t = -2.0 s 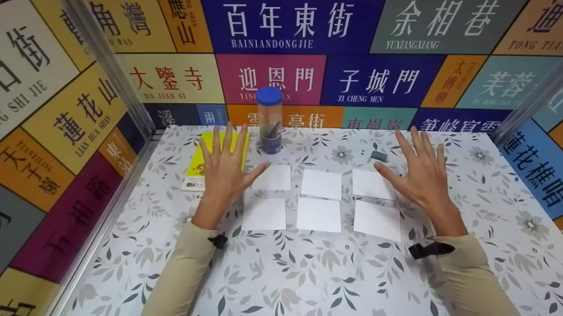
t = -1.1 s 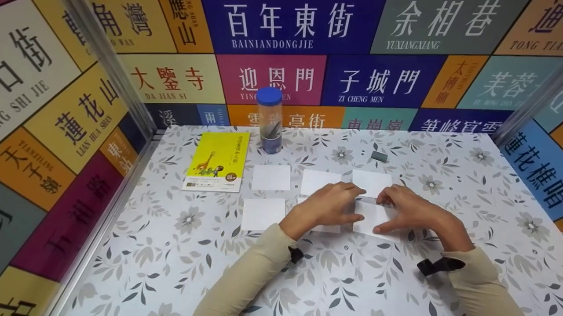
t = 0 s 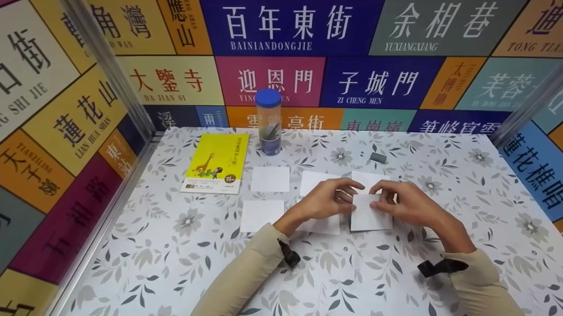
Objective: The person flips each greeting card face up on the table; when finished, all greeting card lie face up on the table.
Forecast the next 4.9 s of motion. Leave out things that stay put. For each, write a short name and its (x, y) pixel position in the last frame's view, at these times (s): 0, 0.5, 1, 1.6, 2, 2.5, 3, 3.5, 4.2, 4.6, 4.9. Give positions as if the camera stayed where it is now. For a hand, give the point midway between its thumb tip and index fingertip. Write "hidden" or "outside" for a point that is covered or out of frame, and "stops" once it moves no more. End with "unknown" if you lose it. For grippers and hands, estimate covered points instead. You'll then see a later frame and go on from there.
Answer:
plum blossom greeting card: (319, 219) (319, 219) (319, 219) (319, 219) (319, 219) (319, 219) (317, 217) (318, 214) (321, 208) (320, 205) (316, 208)
left hand: (365, 196) (364, 183) (361, 202) (363, 216) (362, 209) (324, 196) (312, 212) (316, 202) (317, 178) (318, 186) (311, 193)
right hand: (376, 197) (382, 194) (377, 202) (376, 200) (372, 208) (348, 206) (327, 204) (329, 207) (333, 185) (329, 186) (331, 198)

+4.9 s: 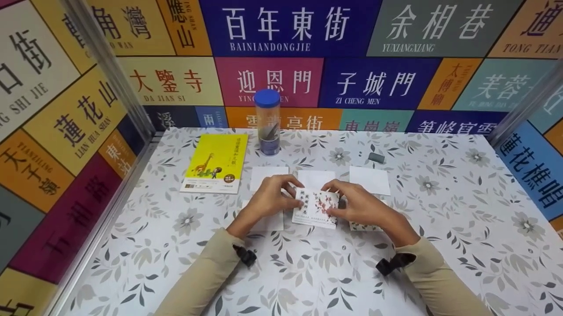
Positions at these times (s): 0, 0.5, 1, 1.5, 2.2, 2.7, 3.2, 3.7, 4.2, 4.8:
left hand: (309, 192) (308, 203) (309, 200) (297, 196) (267, 211) (267, 209) (269, 198) (272, 181) (265, 189) (265, 200)
right hand: (330, 197) (333, 205) (333, 202) (318, 196) (281, 211) (281, 213) (280, 200) (278, 186) (279, 191) (283, 207)

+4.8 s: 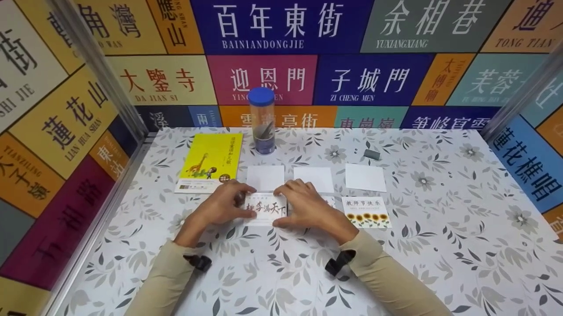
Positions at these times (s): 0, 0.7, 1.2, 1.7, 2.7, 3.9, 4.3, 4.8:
greeting card with red 老师您辛苦了 calligraphy: (365, 177) (365, 177) (365, 177) (363, 177) (359, 168) (367, 160) (364, 173) (363, 176)
left hand: (261, 199) (264, 198) (306, 186) (352, 172) (362, 162) (359, 163) (353, 176) (357, 185)
right hand: (280, 206) (282, 202) (334, 182) (378, 170) (370, 169) (391, 150) (381, 171) (378, 177)

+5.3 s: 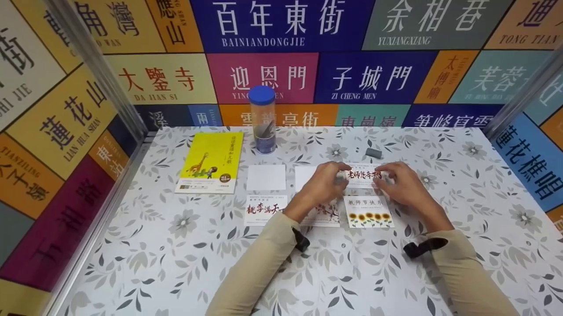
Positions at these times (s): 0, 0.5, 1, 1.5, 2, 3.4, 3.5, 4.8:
left hand: (353, 171) (304, 164) (304, 171) (304, 172) (305, 170) (313, 168) (315, 175) (298, 168)
right hand: (379, 172) (345, 170) (331, 181) (329, 176) (328, 175) (331, 156) (333, 159) (313, 174)

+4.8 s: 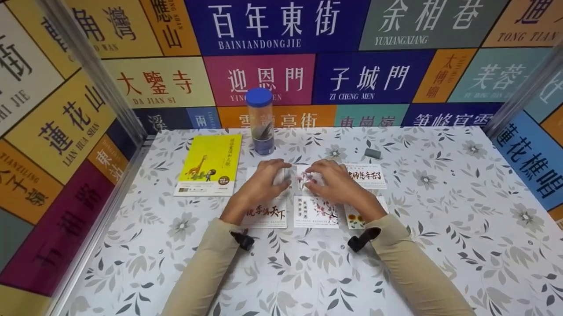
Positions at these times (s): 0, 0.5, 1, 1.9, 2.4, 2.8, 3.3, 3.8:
greeting card with red 师恩难忘 calligraphy: (266, 179) (266, 179) (267, 179) (272, 164) (271, 162) (269, 170) (267, 179) (266, 179)
left hand: (296, 170) (265, 169) (261, 170) (277, 155) (268, 158) (263, 166) (263, 174) (265, 176)
right hand: (311, 175) (289, 183) (285, 185) (279, 163) (289, 160) (289, 169) (285, 185) (286, 185)

